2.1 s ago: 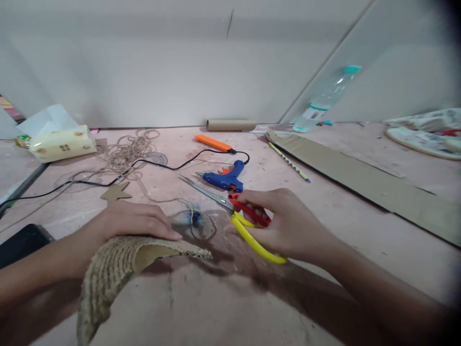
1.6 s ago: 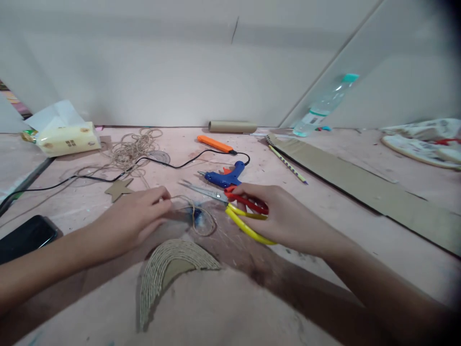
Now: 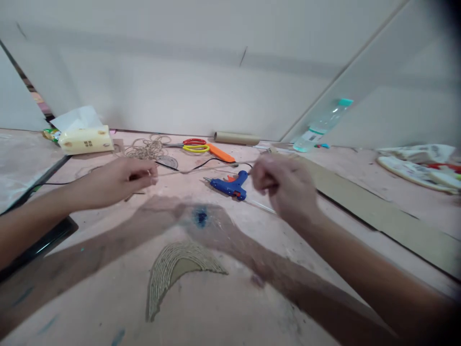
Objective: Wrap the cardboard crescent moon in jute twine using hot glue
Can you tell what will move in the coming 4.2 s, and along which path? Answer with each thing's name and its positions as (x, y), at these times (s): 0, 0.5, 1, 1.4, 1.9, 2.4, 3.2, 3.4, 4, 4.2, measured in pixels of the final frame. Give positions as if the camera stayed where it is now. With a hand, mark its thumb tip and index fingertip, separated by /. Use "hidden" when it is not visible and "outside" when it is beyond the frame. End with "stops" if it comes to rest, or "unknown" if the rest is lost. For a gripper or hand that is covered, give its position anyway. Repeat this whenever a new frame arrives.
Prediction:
twine-covered cardboard crescent: (173, 263) (173, 263) (173, 263) (179, 263) (179, 238) (183, 246) stops
blue hot glue gun: (230, 186) (230, 186) (230, 186) (233, 202) (253, 206) (246, 209) (242, 195) (242, 196) (247, 195) (247, 197)
jute twine strand: (169, 174) (180, 204) (170, 251) (162, 292) stops
left hand: (156, 178)/(147, 186) (175, 233)/(192, 201) unknown
right hand: (254, 153)/(265, 184) (180, 210)/(183, 217) (244, 177)/(225, 180) (238, 197)/(226, 196) (243, 220)/(238, 213) (243, 225)/(232, 212) (238, 201)/(246, 207) (237, 200)/(252, 207) (242, 203)/(250, 205) (241, 206)/(250, 208)

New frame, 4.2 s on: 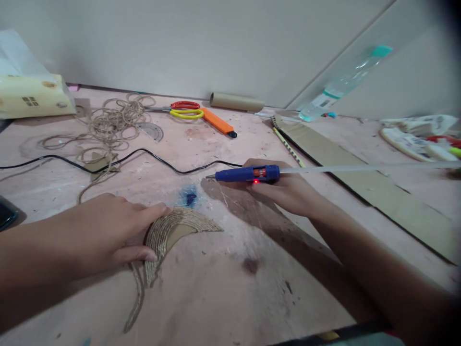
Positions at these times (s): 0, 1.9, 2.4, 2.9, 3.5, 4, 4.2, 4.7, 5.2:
jute twine strand: (139, 288) hidden (128, 260) (126, 259) (125, 255) (129, 246) (128, 222) (127, 245) (128, 251)
right hand: (237, 186)/(247, 187) (247, 256)/(234, 238) (248, 273)/(227, 240) (242, 265)/(225, 236) (231, 247)/(227, 234) unknown

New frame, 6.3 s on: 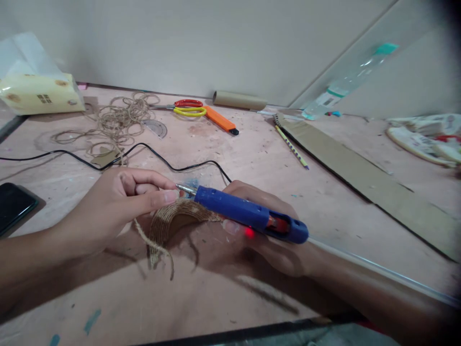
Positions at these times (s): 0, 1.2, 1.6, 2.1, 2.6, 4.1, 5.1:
blue hot glue gun: (249, 213) (287, 185) (265, 183) (252, 187) (250, 194) (255, 193) (249, 201)
jute twine strand: (139, 228) (140, 227) (140, 229) (148, 231) (149, 216) (132, 191) (135, 238)
left hand: (183, 198)/(179, 198) (187, 202)/(178, 199) (183, 199)/(179, 199) (180, 204)/(165, 206) (172, 190)/(157, 206) (173, 188)/(165, 191) (155, 213)/(116, 218)
right hand: (225, 224)/(225, 227) (244, 196)/(244, 185) (233, 193)/(235, 186) (227, 189)/(228, 191) (228, 196)/(227, 197) (243, 199)/(234, 200) (235, 212)/(231, 209)

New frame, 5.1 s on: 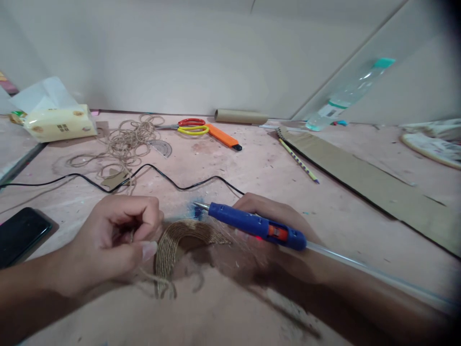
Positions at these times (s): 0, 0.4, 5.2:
blue hot glue gun: (255, 226) (235, 212) (260, 229)
jute twine strand: (140, 269) (129, 224) (109, 213)
left hand: (160, 242)/(123, 247) (171, 192)/(172, 182) (181, 260)/(168, 259)
right hand: (242, 238)/(238, 233) (229, 219)/(225, 212) (240, 238)/(252, 243)

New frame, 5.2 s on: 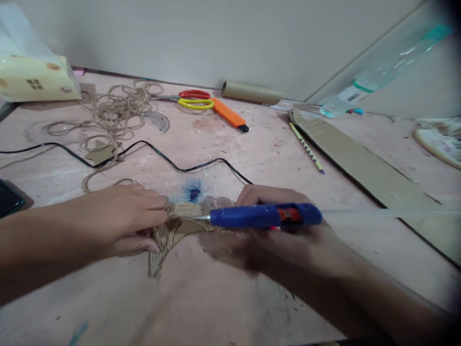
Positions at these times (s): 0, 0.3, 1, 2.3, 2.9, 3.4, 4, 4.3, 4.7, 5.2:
blue hot glue gun: (261, 216) (237, 240) (231, 245) (232, 243) (232, 240) (232, 237) (233, 233) (234, 231) (233, 228) (229, 217)
right hand: (239, 225)/(250, 230) (228, 247)/(237, 245) (228, 248)/(234, 246) (224, 245)/(235, 243) (226, 244)/(234, 241) (227, 240)/(237, 237) (224, 235)/(236, 237) (226, 232)/(237, 237) (226, 230)/(239, 238) (224, 224)/(242, 229)

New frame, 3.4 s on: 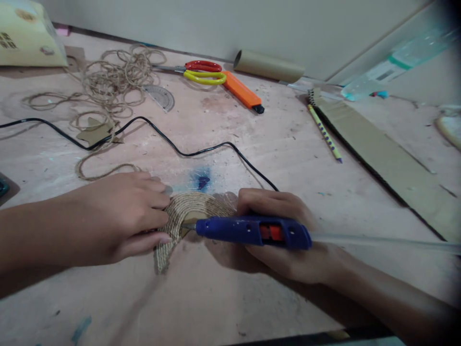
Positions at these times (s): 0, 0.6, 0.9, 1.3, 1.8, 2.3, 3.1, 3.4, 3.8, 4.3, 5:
twine-covered cardboard crescent: (181, 211) (181, 211) (181, 211) (181, 211) (181, 211) (176, 214) (181, 238) (183, 239) (183, 239) (183, 231) (183, 232)
blue hot glue gun: (250, 231) (251, 227) (252, 224) (252, 222) (247, 209) (265, 178) (267, 148) stops
jute twine strand: (88, 177) (88, 177) (88, 177) (88, 177) (88, 177) (88, 177) (182, 225) (190, 241) (193, 233) (193, 224) (195, 218)
left hand: (167, 226)/(160, 238) (166, 226)/(161, 237) (170, 226)/(161, 237) (171, 229)/(161, 239) (161, 231)/(161, 228) (150, 229)/(143, 229) (180, 219)/(156, 248) (180, 236)/(166, 259) (180, 223)/(160, 247) (176, 218)/(167, 232) (172, 214)/(163, 229)
right hand: (240, 232)/(253, 230) (238, 227)/(251, 230) (240, 224)/(253, 230) (241, 222)/(256, 232) (238, 215)/(260, 222) (261, 167)/(249, 166) (257, 202)/(246, 207) (203, 241)/(206, 238) (208, 239)/(211, 252) (198, 232)/(195, 248) (201, 234)/(201, 245)

